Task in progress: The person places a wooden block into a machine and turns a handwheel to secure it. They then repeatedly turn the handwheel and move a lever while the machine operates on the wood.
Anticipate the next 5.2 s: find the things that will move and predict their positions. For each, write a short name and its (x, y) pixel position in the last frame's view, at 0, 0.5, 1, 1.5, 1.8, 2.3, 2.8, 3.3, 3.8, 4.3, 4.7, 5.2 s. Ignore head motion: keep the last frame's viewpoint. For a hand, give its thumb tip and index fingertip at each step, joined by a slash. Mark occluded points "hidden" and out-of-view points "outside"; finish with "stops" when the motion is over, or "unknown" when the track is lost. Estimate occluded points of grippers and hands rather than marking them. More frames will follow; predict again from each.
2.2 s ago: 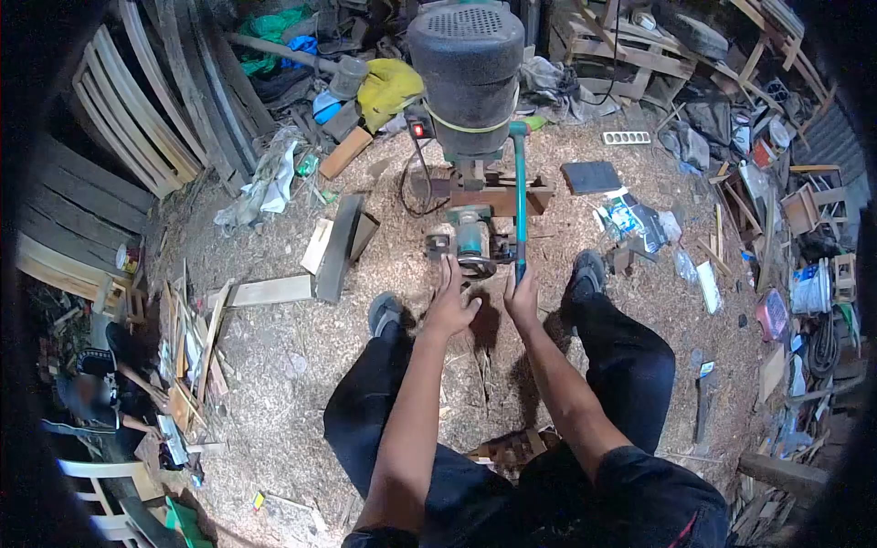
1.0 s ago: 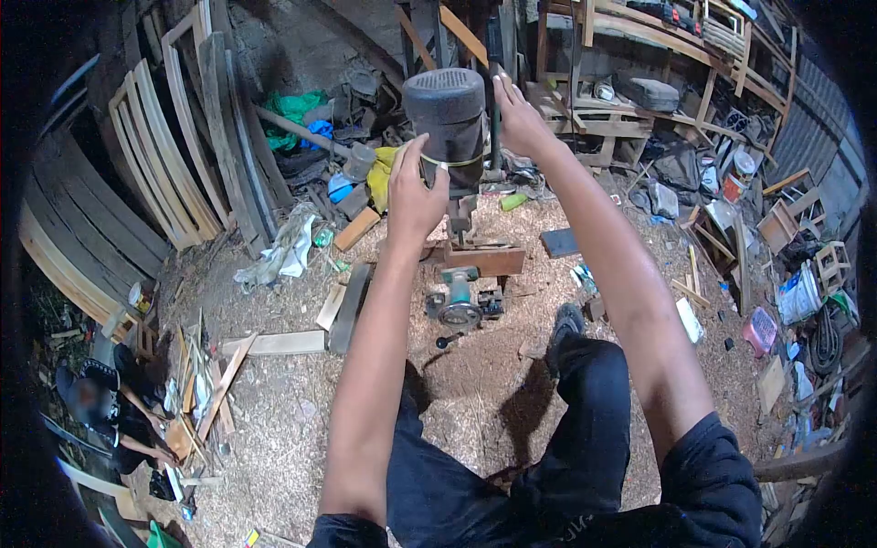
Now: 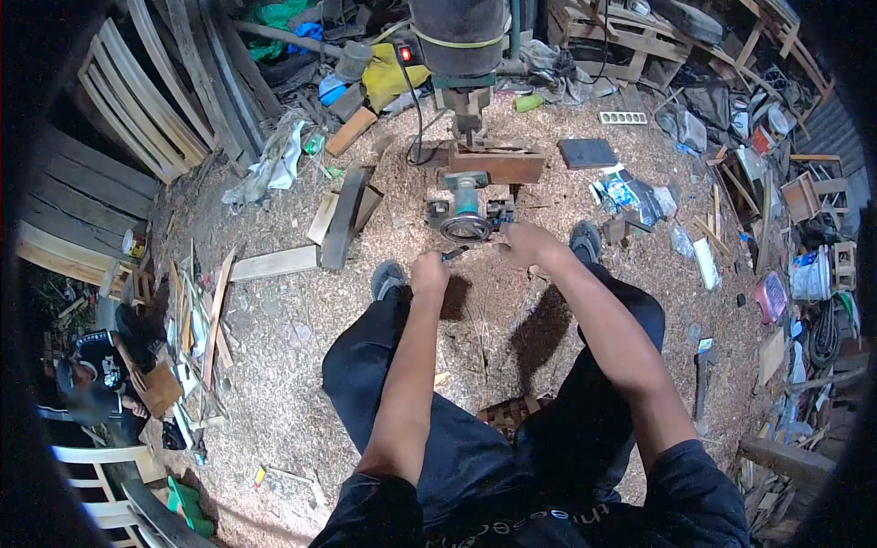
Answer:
teal feed lever with black grip: (515, 27) (515, 27) (515, 27) outside (527, 0) (532, 133) (521, 159) (517, 178) (516, 176) (515, 174) (516, 171) (543, 121)
metal crank lever with black ball knob: (456, 252) (449, 251) (439, 253) stops
gray mortiser motor head: (460, 34) (460, 34) outside outside (470, 5) (462, 60) stops
left hand: (444, 263)/(440, 259) (433, 255)/(423, 253) outside outside outside (463, 75)/(446, 38) (457, 230)/(447, 215) (475, 241)/(439, 212) (474, 245)/(437, 213) (476, 245)/(440, 213) (472, 246)/(437, 211) (447, 218)/(427, 188)
right hand: (502, 248)/(508, 237) (504, 221)/(512, 214) outside outside outside (545, 180)/(545, 156) (515, 226)/(533, 228) (507, 234)/(518, 231) (506, 232)/(515, 231) (505, 231)/(513, 230) (507, 237)/(518, 231) (567, 151)/(551, 148)

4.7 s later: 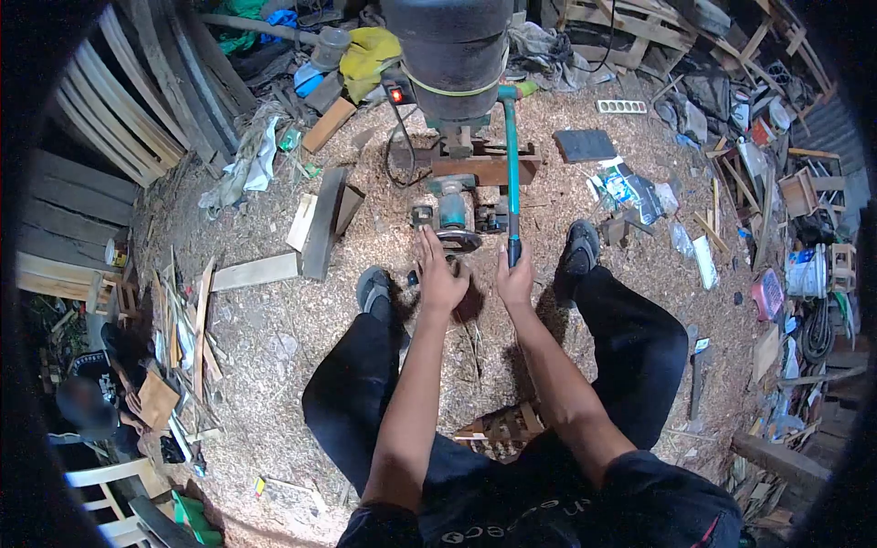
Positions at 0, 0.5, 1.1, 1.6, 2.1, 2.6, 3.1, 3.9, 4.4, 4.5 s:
teal feed lever with black grip: (513, 175) (586, 179) outside outside outside outside outside hidden (581, 138) (569, 135)
metal crank lever with black ball knob: (414, 277) (414, 277) (414, 277) (432, 273) (426, 268) (433, 270) (423, 271) stops
gray mortiser motor head: (452, 52) (452, 52) (452, 52) (452, 52) (452, 52) (452, 52) outside outside (450, 5) (450, 5)
left hand: (463, 263)/(424, 226) (436, 249)/(411, 212) (441, 228)/(409, 177) (423, 290)/(407, 277) (405, 282)/(402, 283) (408, 253)/(397, 244) outside outside (446, 163)/(436, 117) (445, 209)/(440, 174)
right hand: (502, 251)/(515, 243) (603, 208)/(578, 194) (609, 101)/(614, 71) (483, 276)/(486, 255) (473, 258)/(476, 240) (500, 200)/(505, 185) outside outside (528, 195)/(532, 202) (537, 205)/(546, 219)

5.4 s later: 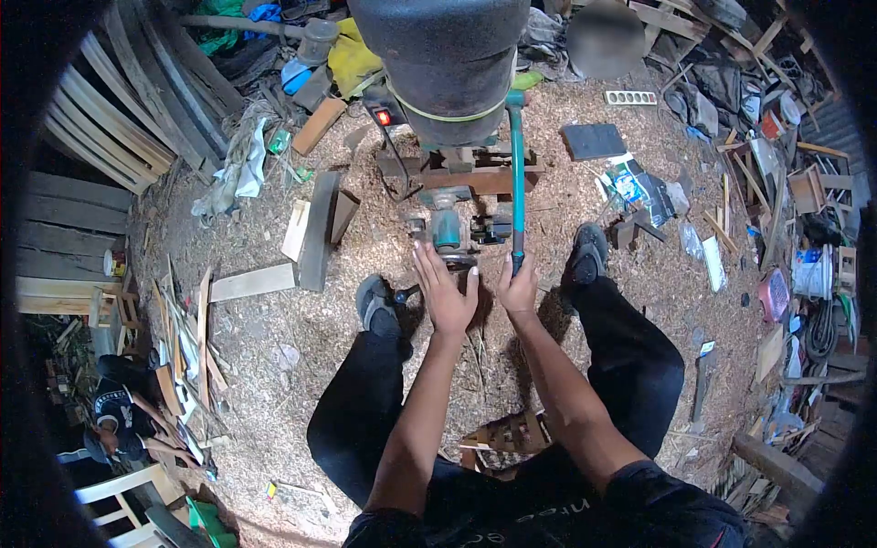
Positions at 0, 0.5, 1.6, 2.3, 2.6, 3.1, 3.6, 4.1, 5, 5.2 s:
teal feed lever with black grip: (518, 185) (517, 180) (559, 220) outside outside outside (527, 21) stops
metal crank lever with black ball knob: (407, 292) (407, 292) (407, 292) (407, 292) (407, 292) (407, 292) (407, 292) (407, 292) (427, 285) (433, 291)
gray mortiser motor head: (444, 66) (444, 66) (444, 66) outside outside outside (446, 34) stops
left hand: (473, 270)/(427, 245) (473, 266)/(425, 244) (450, 295)/(426, 256) outside outside outside (412, 232)/(394, 209) (444, 272)/(427, 238) (411, 299)/(401, 292) (423, 302)/(410, 295)
right hand: (506, 259)/(518, 255) (507, 251)/(515, 248) (562, 310)/(551, 309) unknown

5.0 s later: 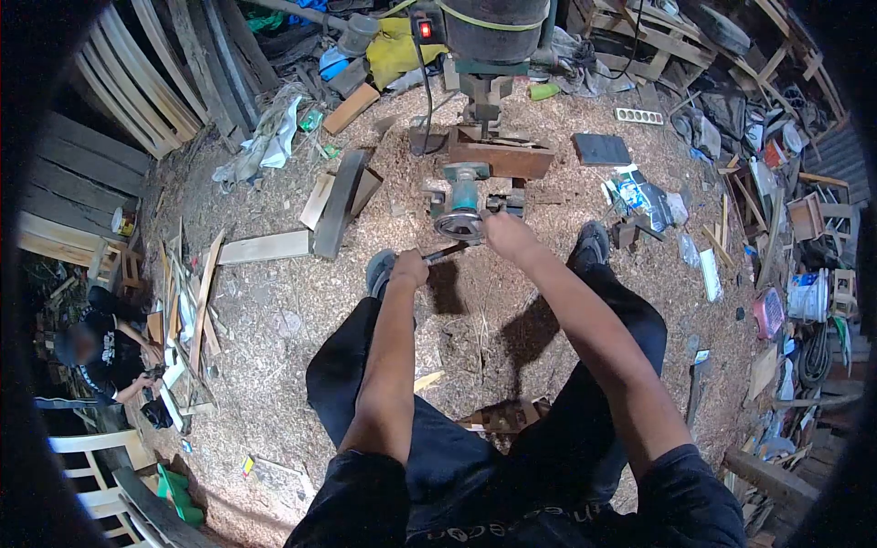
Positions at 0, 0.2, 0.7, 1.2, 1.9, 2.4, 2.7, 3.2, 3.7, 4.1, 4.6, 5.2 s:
teal feed lever with black grip: (550, 23) (550, 23) (550, 23) (550, 23) (550, 23) (550, 23) (550, 23) outside (583, 72) (544, 143) (534, 164) (528, 169)
metal crank lever with black ball knob: (441, 252) (448, 252) (473, 253) (500, 260) (492, 254) (494, 258) (494, 258) (494, 258) (494, 258) (494, 258) (494, 258) hidden
gray mortiser motor head: (491, 27) (491, 27) (491, 27) (491, 27) (491, 27) (491, 27) (491, 27) outside (502, 1) (491, 14) stops
left hand: (424, 265)/(415, 260) (436, 264)/(424, 258) (475, 269)/(466, 256) (503, 272)/(492, 264) (496, 265)/(489, 251) (456, 209)/(456, 201) outside outside outside (487, 215)/(478, 194) (479, 218)/(469, 198) (496, 220)/(480, 199)
right hand: (478, 228)/(487, 227) (484, 227)/(492, 229) (494, 228)/(503, 232) (502, 228)/(508, 225) (502, 229)/(508, 225) (513, 201)/(515, 194) outside unknown

